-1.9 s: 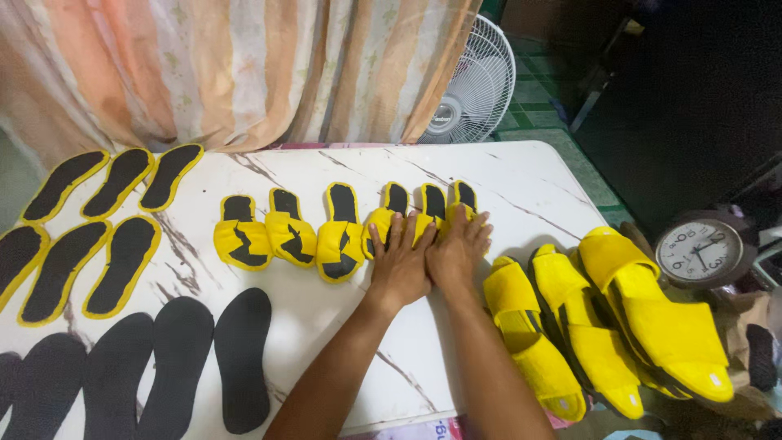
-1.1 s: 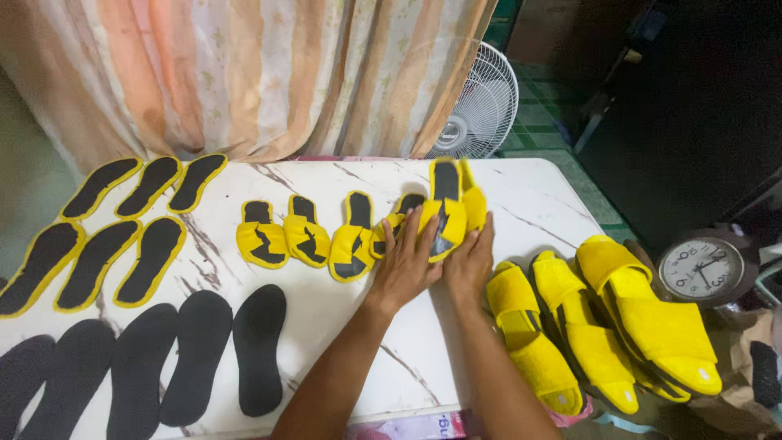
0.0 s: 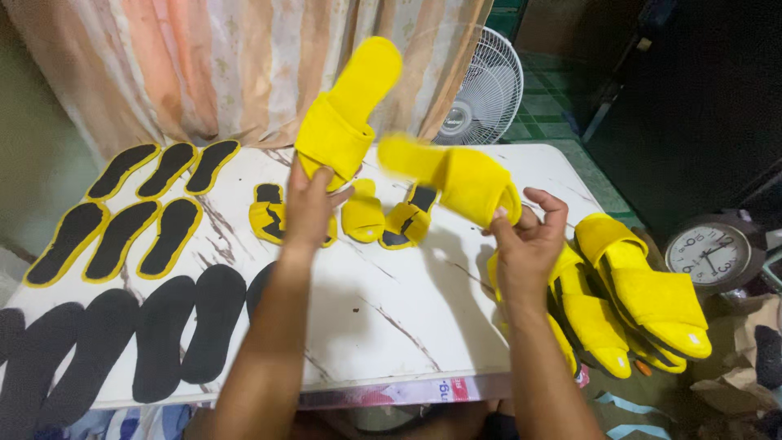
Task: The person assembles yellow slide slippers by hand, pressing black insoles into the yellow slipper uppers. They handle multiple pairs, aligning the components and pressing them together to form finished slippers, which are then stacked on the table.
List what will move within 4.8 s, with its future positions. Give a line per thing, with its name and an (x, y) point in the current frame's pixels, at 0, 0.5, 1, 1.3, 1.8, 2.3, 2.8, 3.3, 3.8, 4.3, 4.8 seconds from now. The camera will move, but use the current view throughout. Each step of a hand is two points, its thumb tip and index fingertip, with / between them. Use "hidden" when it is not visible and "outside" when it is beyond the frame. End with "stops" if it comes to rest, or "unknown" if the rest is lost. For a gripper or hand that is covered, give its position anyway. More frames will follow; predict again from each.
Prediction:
yellow slide slipper: (346, 116) (351, 271) (377, 281) (387, 334) (426, 258) (421, 289) (399, 311) (399, 314) (401, 305) stops
yellow slide slipper: (455, 178) (466, 300) (450, 317) (412, 317) (403, 303) (354, 292) (355, 309) (348, 313) (341, 297) stops
left hand: (331, 168)/(326, 141) (341, 209)/(348, 205) (373, 229)/(377, 211) (400, 233)/(413, 223) (390, 284)/(392, 259) (341, 262)/(342, 243) (349, 276)/(335, 263) (343, 279)/(340, 267) (349, 283)/(342, 265) (379, 311)/(373, 292) (385, 326)/(377, 307)
right hand: (496, 216)/(526, 194) (493, 220)/(477, 230) (465, 229)/(447, 239) (436, 231)/(418, 244) (441, 256)/(425, 235) (437, 252)/(434, 230) (411, 270)/(405, 257) (411, 267)/(406, 256) (430, 256)/(420, 251) (440, 259)/(423, 254) (446, 268)/(425, 254)

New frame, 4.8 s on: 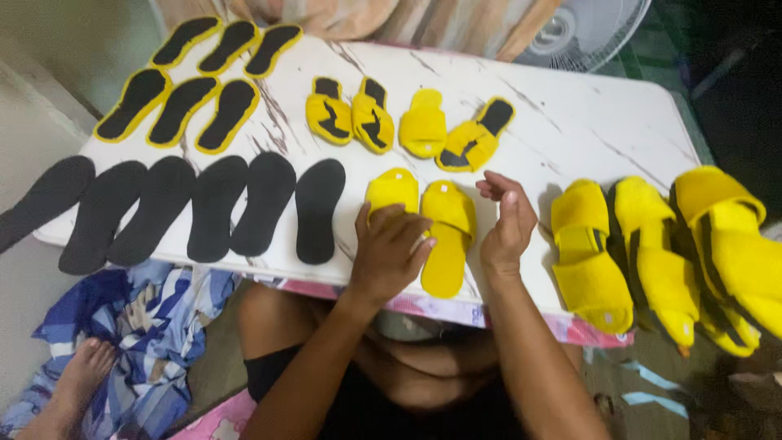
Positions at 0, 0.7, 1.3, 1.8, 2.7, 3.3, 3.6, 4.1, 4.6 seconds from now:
left hand: (432, 244)/(428, 224) (443, 261)/(430, 224) (438, 266)/(427, 226) (454, 261)/(442, 233) (447, 242)/(449, 220) (508, 299)/(515, 262) (584, 379)/(599, 339) outside outside
right hand: (513, 194)/(488, 178) (459, 252)/(469, 215) (446, 257)/(462, 219) (450, 256)/(472, 221) (470, 264)/(494, 238) (485, 289)/(507, 260) (662, 417)/(688, 377) outside outside

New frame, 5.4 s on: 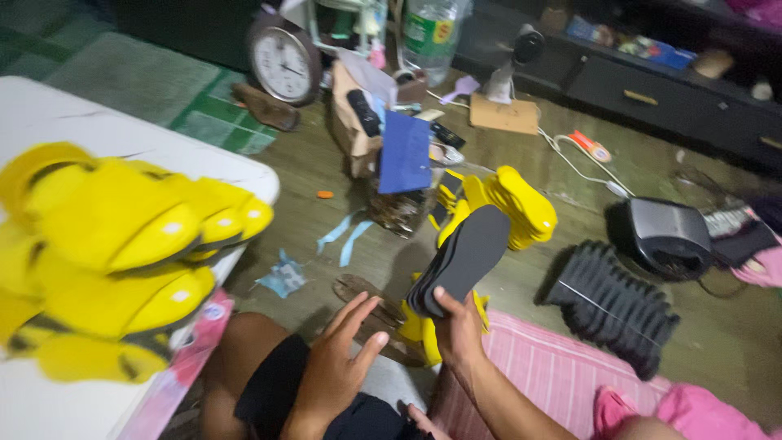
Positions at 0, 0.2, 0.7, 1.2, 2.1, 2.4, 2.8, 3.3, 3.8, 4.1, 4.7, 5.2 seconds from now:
stack of black soles: (462, 259) (426, 273) (306, 327) (250, 388) outside outside outside outside outside outside outside outside
left hand: (380, 335)/(372, 299) (376, 334)/(361, 292) (309, 366)/(277, 320) (266, 437)/(201, 392) outside outside outside outside outside outside outside outside
right hand: (439, 291)/(446, 271) (407, 319)/(416, 284) (346, 370)/(334, 324) (327, 404)/(296, 374) outside/(222, 406) outside/(221, 416) outside outside outside outside outside outside

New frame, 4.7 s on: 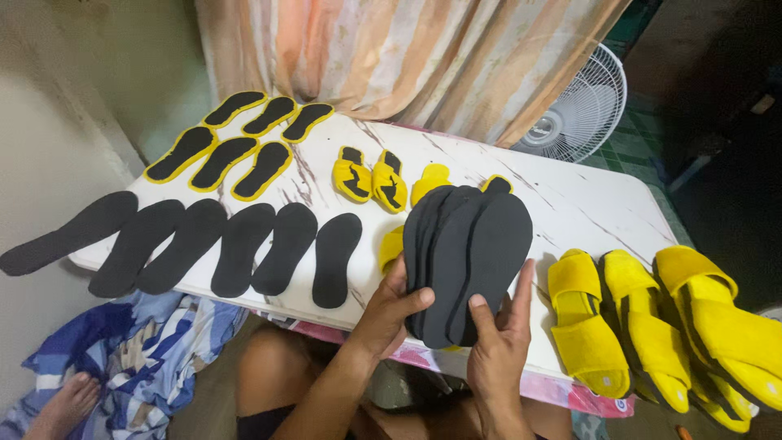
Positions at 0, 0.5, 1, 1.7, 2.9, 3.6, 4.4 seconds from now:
yellow slide slipper: (473, 283) (473, 283) (473, 283) (473, 283) (473, 283) (466, 297) (499, 268)
yellow slide slipper: (391, 249) (391, 249) (391, 249) (391, 249) (391, 249) (414, 278) (475, 241)
stack of black soles: (450, 264) (440, 266) (420, 268) (430, 274) (320, 292) (347, 294) (379, 280)
left hand: (432, 296)/(428, 243) (429, 306)/(428, 259) (414, 312)/(432, 272) (420, 321)/(425, 268) (326, 351)/(342, 327) (345, 307)/(347, 292) (387, 282)/(380, 271)
right hand: (475, 300)/(522, 261) (430, 331)/(484, 272) (490, 359)/(517, 292) (454, 353)/(498, 289) (353, 367)/(385, 296) (411, 265)/(421, 233) (487, 240)/(491, 209)

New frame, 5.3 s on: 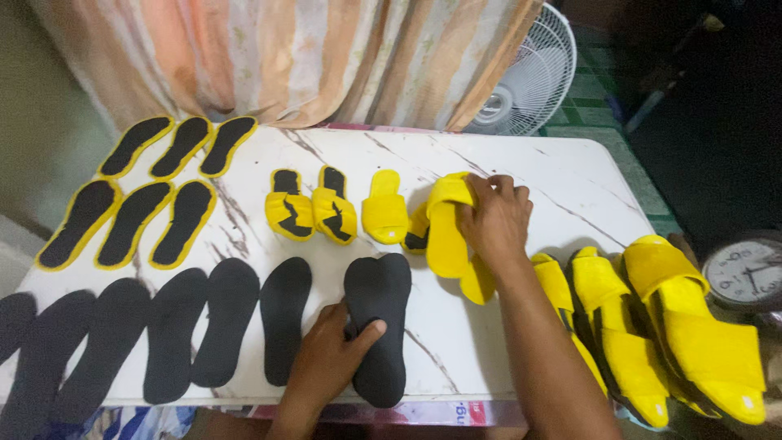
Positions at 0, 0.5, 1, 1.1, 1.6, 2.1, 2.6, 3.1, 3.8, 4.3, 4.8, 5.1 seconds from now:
yellow slide slipper: (477, 263) (538, 204) (533, 202) (532, 202) (528, 200) (531, 212) (531, 212) (531, 212) (531, 212) hidden hidden hidden
yellow slide slipper: (448, 225) (494, 188) (484, 217) (480, 218) (486, 221) (486, 221) (486, 221) (486, 221) (486, 221) (486, 221) (486, 221) hidden
yellow slide slipper: (417, 230) (417, 230) (417, 230) (417, 230) (417, 230) (433, 205) (435, 202) (459, 173) (548, 187) (521, 223) (533, 227) (533, 227)
yellow slide slipper: (385, 208) (385, 208) (385, 208) (385, 208) (385, 208) (388, 200) (386, 196) (407, 164) (468, 178) (483, 204) (482, 222) (482, 222)
yellow slide slipper: (334, 205) (334, 205) (334, 205) (334, 205) (334, 205) (334, 205) (334, 205) (334, 205) (334, 205) (334, 205) (328, 203) (336, 180)
yellow slide slipper: (288, 205) (288, 205) (288, 205) (288, 205) (288, 205) (288, 205) (288, 205) (288, 205) (288, 205) (288, 205) (287, 206) (308, 188)
left hand: (381, 326)/(358, 302) (338, 259)/(312, 232) (297, 244)/(319, 193) (308, 249)/(333, 197) (363, 231)/(392, 217) (374, 243)/(407, 216) (374, 237)/(404, 208) (391, 163)/(399, 142) (437, 174)/(451, 162) (435, 226)/(455, 217) (294, 251)/(300, 200) (297, 205)/(301, 172)
right hand: (465, 206)/(468, 176) (493, 178)/(503, 152) (490, 208)/(500, 182) (489, 208)/(496, 179) (500, 215)/(499, 181) (411, 258)/(411, 210) (427, 241)/(427, 208) (476, 167)/(483, 146) (578, 143)/(583, 136) (533, 177)/(548, 167) (327, 247)/(330, 200) (359, 192)/(357, 166)

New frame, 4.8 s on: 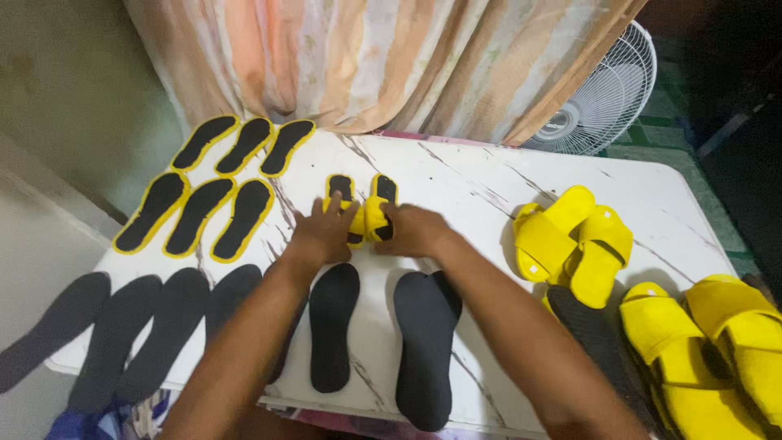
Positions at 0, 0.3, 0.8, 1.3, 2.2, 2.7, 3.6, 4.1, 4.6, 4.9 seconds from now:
yellow slide slipper: (381, 209) (393, 186) (649, 161) (661, 249) (599, 245) (599, 245) (599, 245) hidden hidden hidden
yellow slide slipper: (341, 208) (364, 192) (517, 145) (579, 230) (563, 249) (563, 249) (563, 249) hidden hidden hidden
black insole with yellow edge: (204, 142) (204, 142) (204, 142) (204, 142) (204, 142) (204, 142) (204, 142) (176, 116) (196, 131) (223, 138)
black insole with yellow edge: (287, 147) (287, 147) (287, 147) (287, 147) (287, 147) (287, 147) (287, 147) (265, 124) (294, 146) (301, 151)
left hand: (343, 253)/(354, 204) (351, 209)/(359, 176) (500, 117)/(491, 102) (592, 184)/(596, 178) (575, 231)/(559, 189) (523, 234)/(515, 188) (234, 181)/(229, 166) (197, 142)/(188, 131) (192, 142)/(182, 133) (224, 147)/(211, 138)
right hand: (377, 253)/(383, 206) (413, 200)/(413, 173) (688, 148)/(676, 109) (664, 187)/(653, 189) (611, 207)/(615, 191) (560, 211)/(567, 172) (283, 189)/(289, 159) (227, 155)/(221, 132) (269, 173)/(272, 165) (277, 177)/(283, 171)

